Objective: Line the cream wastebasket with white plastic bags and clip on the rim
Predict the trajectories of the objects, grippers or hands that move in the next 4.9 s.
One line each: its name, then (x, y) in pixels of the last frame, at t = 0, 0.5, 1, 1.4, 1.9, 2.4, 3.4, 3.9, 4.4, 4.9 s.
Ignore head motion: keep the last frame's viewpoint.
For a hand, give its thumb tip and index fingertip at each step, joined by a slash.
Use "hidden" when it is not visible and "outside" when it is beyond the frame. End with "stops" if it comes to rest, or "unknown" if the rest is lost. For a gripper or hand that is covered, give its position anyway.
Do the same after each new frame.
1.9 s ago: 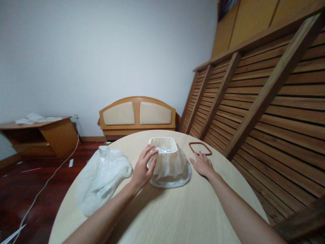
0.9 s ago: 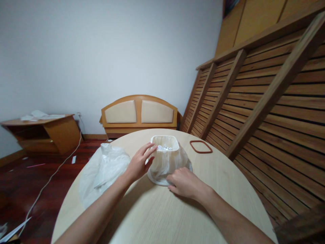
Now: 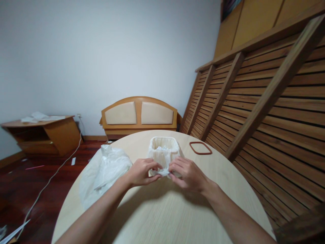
cream wastebasket: (164, 155) (164, 155) (164, 155) (164, 155) (160, 165) (159, 170) stops
left hand: (160, 176)/(161, 170) (150, 167)/(150, 169) (143, 149)/(142, 149) (146, 151)/(146, 144) (146, 150)/(144, 137) (153, 168)/(163, 160) (160, 172)/(168, 171) (161, 175)/(168, 166) (163, 174)/(168, 174) (158, 167)/(163, 168)
right hand: (170, 173)/(170, 174) (178, 160)/(174, 160) (180, 154)/(175, 149) (179, 153)/(174, 152) (173, 161)/(168, 159) (170, 167)/(165, 167) (172, 166)/(169, 165) (172, 171)/(167, 171) (174, 169)/(166, 164) (176, 166)/(171, 167)

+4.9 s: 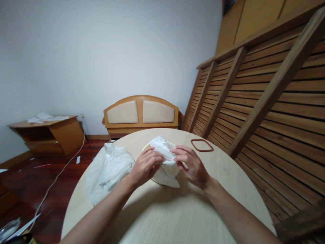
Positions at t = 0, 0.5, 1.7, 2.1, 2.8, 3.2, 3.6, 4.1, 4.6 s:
white plastic bag: (165, 159) (165, 161) (167, 157) (167, 157) (167, 154) (163, 158) (160, 157) (160, 155) (167, 150)
left hand: (160, 162)/(165, 163) (159, 159)/(161, 160) (155, 158)/(156, 159) (154, 158)/(155, 159) (150, 155)/(152, 156) (145, 145)/(146, 148) (140, 141)/(140, 140) (137, 141)/(138, 139) (164, 164)/(167, 160)
right hand: (178, 162)/(172, 162) (178, 160)/(175, 160) (188, 156)/(186, 157) (191, 148)/(188, 148) (195, 149)/(195, 144) (186, 158)/(185, 150) (176, 162)/(174, 160) (165, 172)/(166, 171) (169, 163)/(169, 165)

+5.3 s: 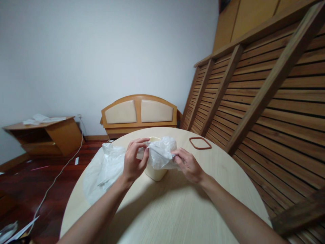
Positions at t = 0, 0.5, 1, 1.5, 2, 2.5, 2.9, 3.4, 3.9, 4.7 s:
white plastic bag: (161, 153) (161, 153) (163, 150) (164, 150) (163, 139) (167, 140) (167, 143) (172, 141) (175, 139) (171, 144)
left hand: (148, 149)/(148, 149) (148, 148)/(149, 147) (155, 162)/(161, 152) (159, 152)/(160, 153) (150, 128)/(149, 129) (149, 133)/(154, 131) (152, 133)/(156, 133) (158, 134)/(159, 126) (165, 137)/(166, 130) (165, 141)/(166, 141)
right hand: (175, 156)/(170, 158) (168, 165)/(166, 158) (169, 163)/(165, 162) (168, 164)/(173, 148) (181, 129)/(179, 122) (186, 125)/(185, 133) (175, 140)/(174, 125) (187, 128)/(180, 126) (185, 124)/(178, 126) (177, 145)/(164, 132)

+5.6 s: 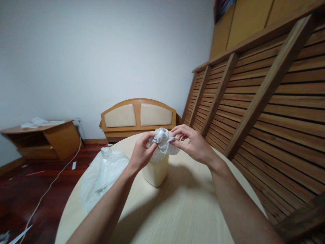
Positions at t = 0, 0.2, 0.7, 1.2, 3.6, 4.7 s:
white plastic bag: (164, 143) (167, 147) (171, 143) (171, 142) hidden (174, 167)
cream wastebasket: (155, 169) (155, 169) (155, 169) (155, 169) (154, 160) (154, 152)
left hand: (158, 141)/(160, 139) (165, 147)/(166, 147) (169, 150)/(166, 137) (169, 156)/(173, 149) (159, 155)/(151, 138) (176, 161)/(166, 138)
right hand: (170, 141)/(171, 138) (172, 148)/(165, 130) (181, 135)/(176, 129) (168, 155)/(168, 140) unknown

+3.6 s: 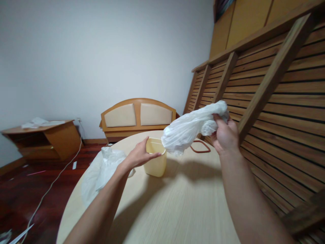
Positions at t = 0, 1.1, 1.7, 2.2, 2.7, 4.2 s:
white plastic bag: hidden (175, 165) (162, 175) (178, 179) (168, 184) (169, 182)
cream wastebasket: (155, 158) (156, 151) stops
left hand: (160, 154)/(151, 137) (177, 159)/(167, 136) (156, 174)/(160, 174) (172, 200)/(170, 172) (162, 199)/(159, 194) (170, 197)/(167, 168)

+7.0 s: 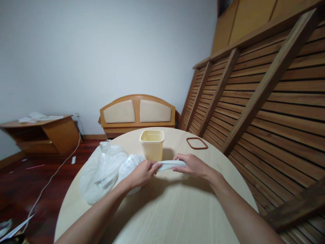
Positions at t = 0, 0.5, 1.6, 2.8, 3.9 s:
white plastic bag: (160, 166) (140, 168) (141, 174) (152, 163) (141, 168)
left hand: (162, 164)/(157, 176) (167, 172)/(167, 168) (153, 154)/(156, 148) (157, 160)/(155, 169) (156, 169)/(163, 153)
right hand: (173, 170)/(174, 165) (170, 167)/(170, 162) (169, 166)/(164, 162) (184, 162)/(183, 163) (167, 169)/(160, 173)

